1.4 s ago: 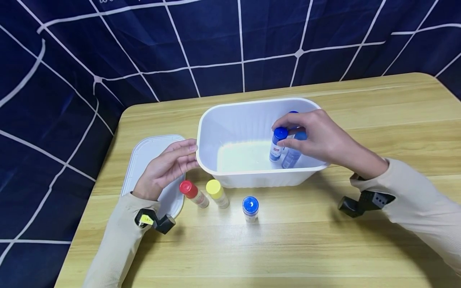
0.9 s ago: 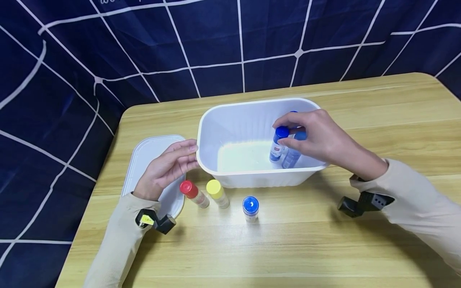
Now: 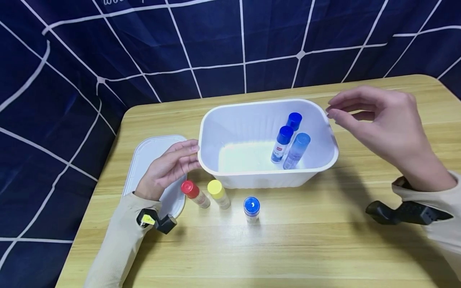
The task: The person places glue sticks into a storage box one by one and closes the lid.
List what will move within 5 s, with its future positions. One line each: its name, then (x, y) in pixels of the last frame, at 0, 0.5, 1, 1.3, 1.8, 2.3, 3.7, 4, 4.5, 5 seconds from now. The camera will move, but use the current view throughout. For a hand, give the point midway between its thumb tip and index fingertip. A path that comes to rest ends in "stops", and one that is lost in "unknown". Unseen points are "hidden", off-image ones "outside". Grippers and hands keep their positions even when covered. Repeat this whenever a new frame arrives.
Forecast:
glue stick with red cap: (196, 194) (196, 194) (196, 194) (196, 194) (196, 194) (196, 194) (196, 194) (195, 193) (196, 193) (191, 186)
left hand: (206, 147) (206, 147) (206, 146) (206, 146) (207, 146) (207, 145) (193, 186) (198, 192) (198, 191) (191, 181)
right hand: (339, 109) (349, 119) (342, 128) (343, 135) (342, 139) stops

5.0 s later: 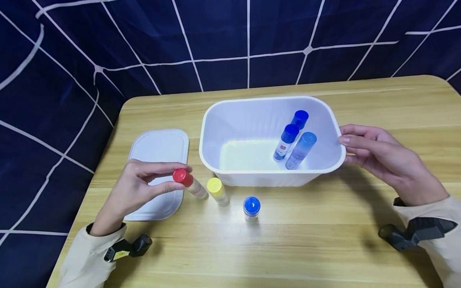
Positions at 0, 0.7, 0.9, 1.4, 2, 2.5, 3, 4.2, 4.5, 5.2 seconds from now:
glue stick with red cap: (190, 184) (182, 163) (179, 160) (173, 149) (175, 142) (183, 135) (208, 124) (232, 131) stops
left hand: (191, 178) (180, 152) (175, 148) (164, 135) (168, 123) (178, 115) (207, 105) (245, 125) (242, 123) (243, 117)

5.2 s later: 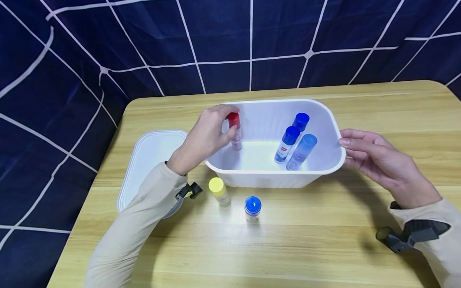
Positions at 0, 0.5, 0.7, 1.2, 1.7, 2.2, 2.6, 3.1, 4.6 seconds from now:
left hand: (245, 119) (236, 112) (223, 115) (204, 147) (211, 179) (220, 191) stops

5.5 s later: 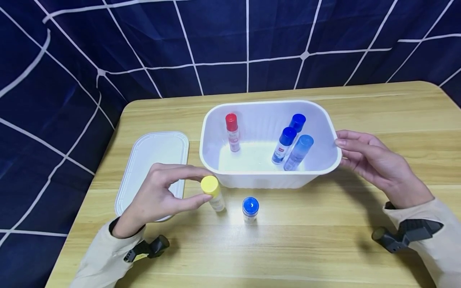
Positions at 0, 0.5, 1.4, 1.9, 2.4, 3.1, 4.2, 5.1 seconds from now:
glue stick with yellow cap: (213, 193) (211, 189) (209, 185) (211, 182) (213, 178) (215, 175) (212, 174) (212, 172)
left hand: (217, 189) (214, 183) (211, 178) (213, 175) (215, 172) (217, 169) (212, 166) (211, 165)

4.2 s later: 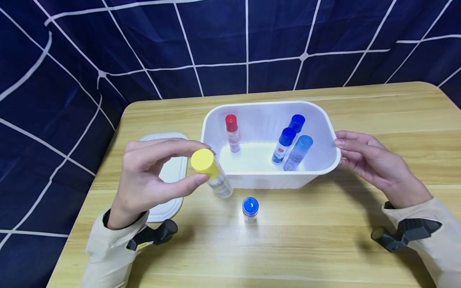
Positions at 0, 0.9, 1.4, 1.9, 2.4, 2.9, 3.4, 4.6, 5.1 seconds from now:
glue stick with yellow cap: (212, 173) (212, 171) (207, 165) (205, 147) (207, 142) (211, 143) (215, 144) (222, 148) (223, 149)
left hand: (212, 165) (211, 164) (203, 154) (197, 133) (202, 129) (206, 130) (213, 132) (223, 140) (225, 142)

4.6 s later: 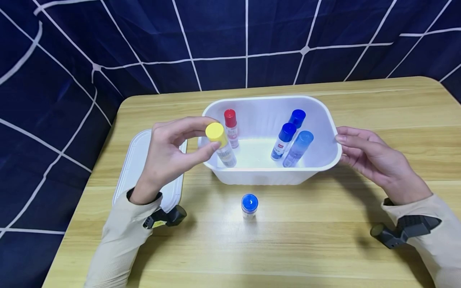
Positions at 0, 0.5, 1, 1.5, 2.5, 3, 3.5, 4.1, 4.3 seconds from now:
glue stick with yellow cap: (221, 145) (222, 145) (225, 147) (226, 148) (229, 149) stops
left hand: (222, 137) (223, 138) (228, 142) (229, 143) (236, 143) stops

